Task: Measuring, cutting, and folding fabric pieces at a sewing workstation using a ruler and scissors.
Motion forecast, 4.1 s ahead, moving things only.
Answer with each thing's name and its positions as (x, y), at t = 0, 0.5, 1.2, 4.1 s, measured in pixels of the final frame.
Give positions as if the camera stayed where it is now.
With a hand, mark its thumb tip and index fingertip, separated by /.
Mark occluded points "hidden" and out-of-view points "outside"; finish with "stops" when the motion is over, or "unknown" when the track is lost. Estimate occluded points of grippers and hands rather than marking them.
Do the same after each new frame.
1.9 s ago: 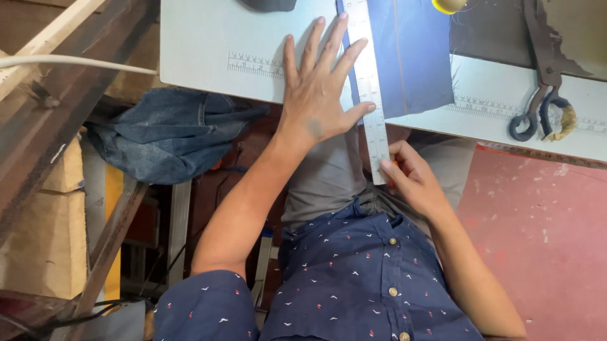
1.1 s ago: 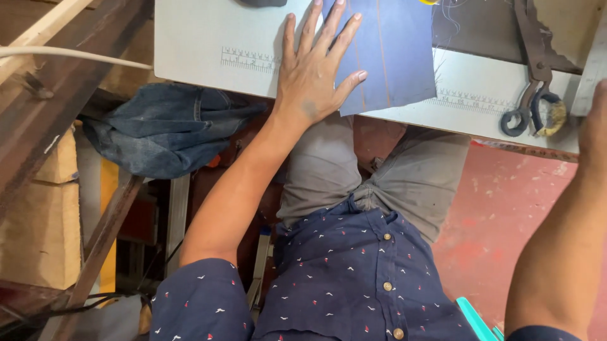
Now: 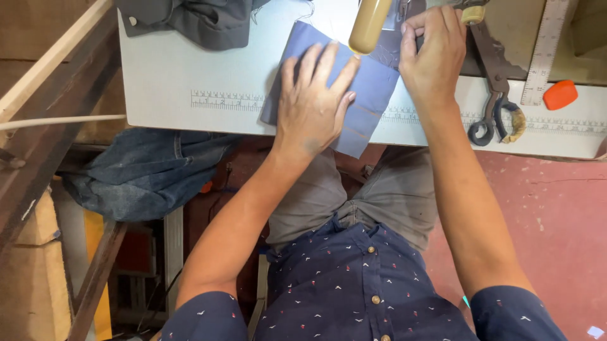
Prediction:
blue chalk-marked fabric: (337, 87) (342, 75) (347, 35) (357, 21)
left hand: (353, 93)/(355, 57) (382, 72)/(373, 30) (389, 24)/outside (413, 43)/outside
right hand: (411, 28)/(414, 33) outside (413, 51)/(412, 27) (593, 80)/outside

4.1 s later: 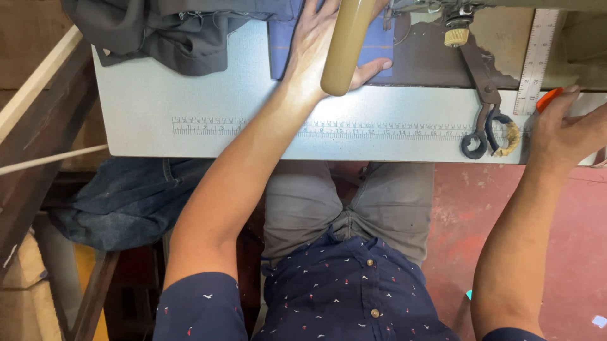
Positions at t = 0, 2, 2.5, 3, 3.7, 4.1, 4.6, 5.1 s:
large tailor's scissors: (488, 95) (488, 95) (488, 95) (488, 95) (462, 135) (346, 163) (388, 183) (405, 208)
blue chalk-marked fabric: (332, 43) hidden (315, 56) (224, 126) (222, 134) (224, 132) (264, 123) (309, 124)

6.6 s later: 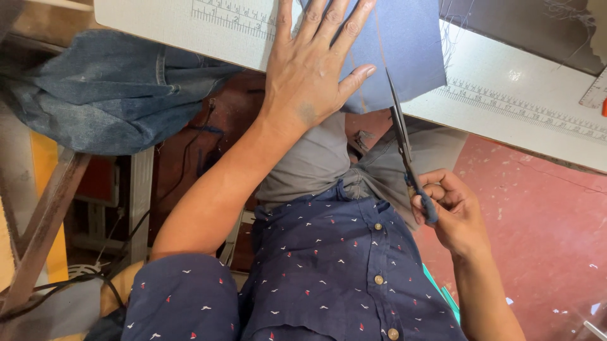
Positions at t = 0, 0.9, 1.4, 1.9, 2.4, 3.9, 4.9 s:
large tailor's scissors: (405, 152) (399, 123) (398, 112) (396, 102) (394, 91) (508, 120) (410, 155)
blue chalk-marked fabric: (389, 47) (380, 45) (374, 47) (373, 50) (373, 50) (357, 2) (404, 37)
left hand: (375, 66)/outside (373, 71)/outside (372, 79)/outside (370, 83)/outside (368, 89)/(357, 5) (370, 56)/(380, 36) (392, 75)/(385, 4)
right hand: (416, 198)/(417, 190) (404, 168)/(407, 160) (401, 159)/(406, 153) (397, 151)/(402, 145) (395, 141)/(403, 135) (510, 166)/(516, 167) (414, 199)/(417, 191)

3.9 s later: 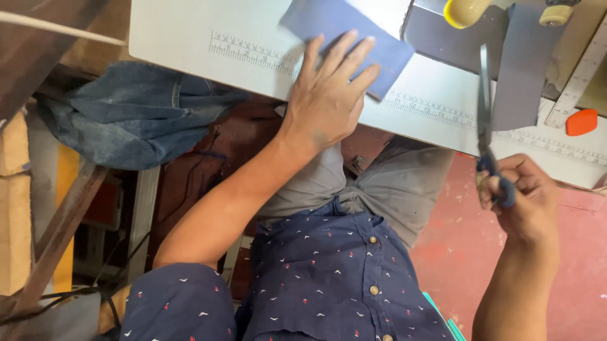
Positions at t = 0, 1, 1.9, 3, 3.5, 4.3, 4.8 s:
large tailor's scissors: (486, 137) (401, 169) (427, 175) (394, 166) stops
blue chalk-marked fabric: (349, 40) (389, 68) (354, 54) (378, 73) stops
left hand: (361, 83)/(369, 66) (381, 98)/(372, 42) (342, 77)/(369, 72) (368, 98)/(367, 57) stops
right hand: (491, 179)/(496, 179) (406, 210)/(410, 203) (437, 218)/(437, 213) (400, 211)/(403, 203) (400, 210)/(404, 204) (402, 209)/(404, 201) (396, 207)/(401, 198)

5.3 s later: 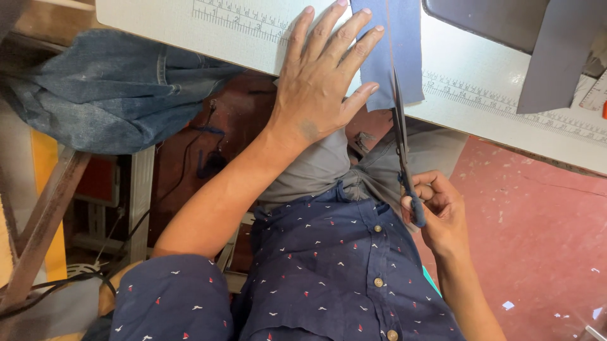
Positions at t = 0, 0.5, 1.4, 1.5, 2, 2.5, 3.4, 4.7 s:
large tailor's scissors: (402, 150) (401, 149) (402, 139) (402, 140) (401, 140) (399, 138) (397, 122) (393, 90)
blue chalk-marked fabric: (391, 49) (391, 48) (390, 53) (391, 50) (390, 60) (388, 60) (389, 67) (387, 59)
left hand: (378, 80)/(380, 29) (378, 81)/(380, 29) (379, 87)/(380, 35) (379, 86)/(380, 35) (380, 78)/(376, 19) (382, 76)/(379, 11) (382, 81)/(378, 12) (379, 82)/(375, 13)
right hand: (402, 199)/(408, 189) (405, 198)/(409, 188) (403, 189)/(410, 181) (405, 192)/(411, 184) (403, 189)/(409, 180) (403, 190)/(409, 182) (400, 172)/(407, 167) (399, 142)/(408, 137)

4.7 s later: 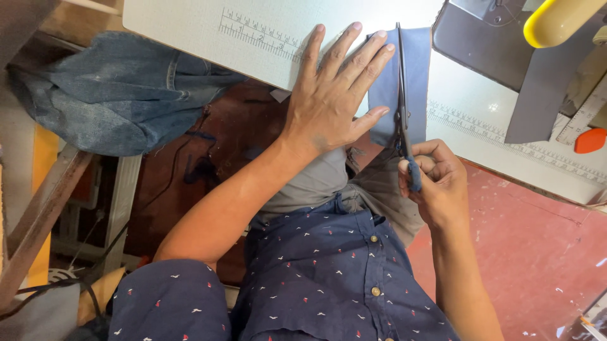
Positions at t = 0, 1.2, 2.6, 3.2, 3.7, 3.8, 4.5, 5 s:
large tailor's scissors: (403, 116) (545, 98) outside stops
blue chalk-marked fabric: (398, 87) (454, 78) (448, 85) (482, 69) (455, 101) (452, 105) (456, 84) (445, 74)
narrow blue fabric strip: hidden outside (426, 9) stops
left hand: (389, 107)/(392, 46) (446, 61)/(468, 50) (435, 100)/(424, 98) (471, 82)/(463, 86) (468, 89)/(464, 92) (466, 86)/(469, 88) (469, 110)/(470, 115) (472, 122)/(468, 118)
right hand: (402, 163)/(410, 159) (526, 138)/(532, 131) (502, 21)/(501, 20) (509, 62)/(493, 51) (487, 108)/(480, 94) (473, 117)/(466, 108) (472, 106)/(469, 105) (469, 110)/(463, 106)

